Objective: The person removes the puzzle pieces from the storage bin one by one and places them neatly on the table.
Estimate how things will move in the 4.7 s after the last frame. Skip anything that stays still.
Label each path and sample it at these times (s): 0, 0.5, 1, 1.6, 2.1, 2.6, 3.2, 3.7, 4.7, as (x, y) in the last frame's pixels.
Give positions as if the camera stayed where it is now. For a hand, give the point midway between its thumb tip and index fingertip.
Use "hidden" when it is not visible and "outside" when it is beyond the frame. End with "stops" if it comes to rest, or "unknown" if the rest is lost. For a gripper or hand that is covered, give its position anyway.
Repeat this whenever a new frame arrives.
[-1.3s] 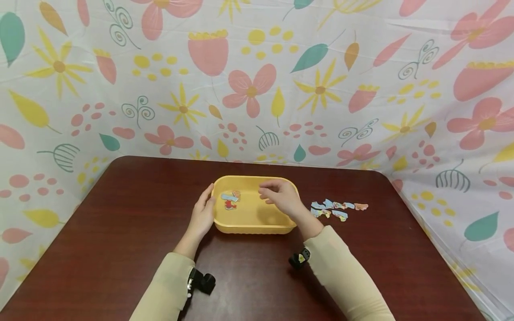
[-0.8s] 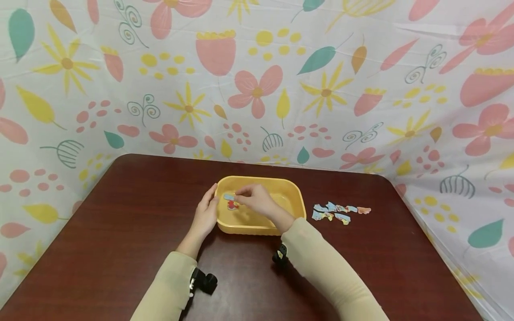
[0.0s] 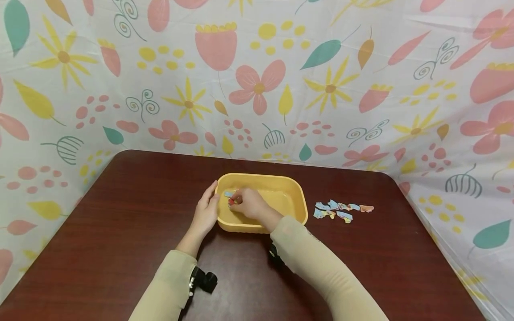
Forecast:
red puzzle piece: (232, 202) (231, 205) (225, 209) (230, 208) (255, 204) (290, 201) (325, 195) (352, 202) (362, 217)
right hand: (239, 205) (240, 207) (237, 207) (243, 209) (267, 203) (302, 199) (339, 194) (363, 195) (375, 212)

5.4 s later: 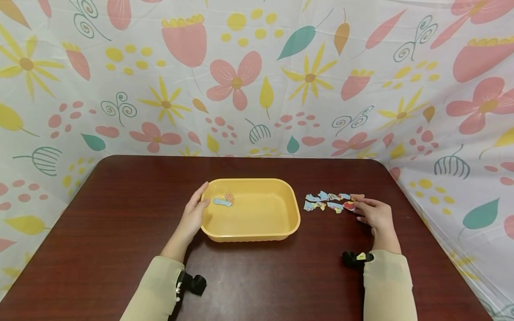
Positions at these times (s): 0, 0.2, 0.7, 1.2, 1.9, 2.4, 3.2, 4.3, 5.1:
right hand: (365, 200) (365, 200) (370, 197) (369, 192) (341, 183) (321, 179) (280, 179) (237, 190) (235, 201)

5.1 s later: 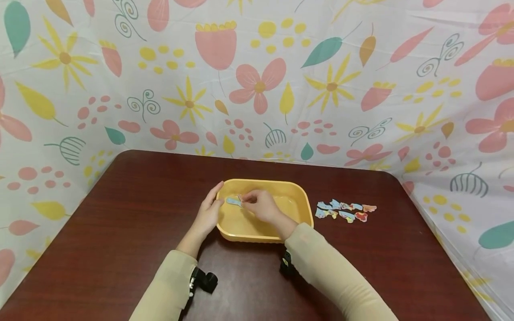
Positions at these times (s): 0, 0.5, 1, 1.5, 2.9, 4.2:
long light blue puzzle piece: (234, 202) (234, 205) (234, 205) (234, 206) (272, 196) (328, 198)
right hand: (249, 202) (248, 209) (247, 210) (248, 208) (287, 195) (346, 198)

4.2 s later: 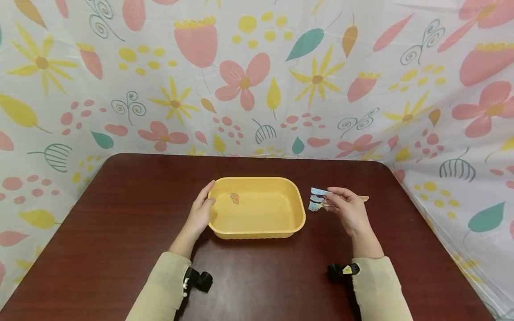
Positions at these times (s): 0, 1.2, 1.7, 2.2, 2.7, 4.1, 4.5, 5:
long light blue puzzle piece: (319, 192) (320, 212) (319, 215) stops
right hand: (336, 191) (336, 209) (336, 211) (338, 214) (340, 209) (286, 184) (267, 184) (250, 184)

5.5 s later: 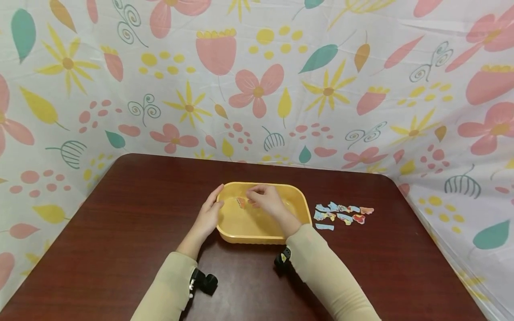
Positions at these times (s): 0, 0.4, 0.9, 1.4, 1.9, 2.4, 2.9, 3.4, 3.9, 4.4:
orange puzzle piece: (241, 202) (241, 202) (241, 203) (239, 205) (236, 208) (237, 208) (245, 201) (258, 199) (272, 196) (291, 197)
right hand: (255, 192) (251, 197) (247, 202) (247, 205) (247, 209) (247, 208) (257, 203) (268, 200) (283, 196) (303, 196)

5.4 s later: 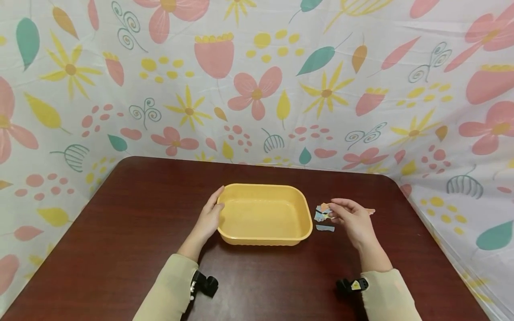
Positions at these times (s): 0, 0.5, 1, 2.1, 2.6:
orange puzzle piece: (324, 208) (342, 217) (343, 226) (343, 227) hidden
left hand: (231, 194) (232, 194) (231, 193) (230, 189) (238, 180)
right hand: (339, 203) (357, 212) (357, 222) (345, 199) (323, 186)

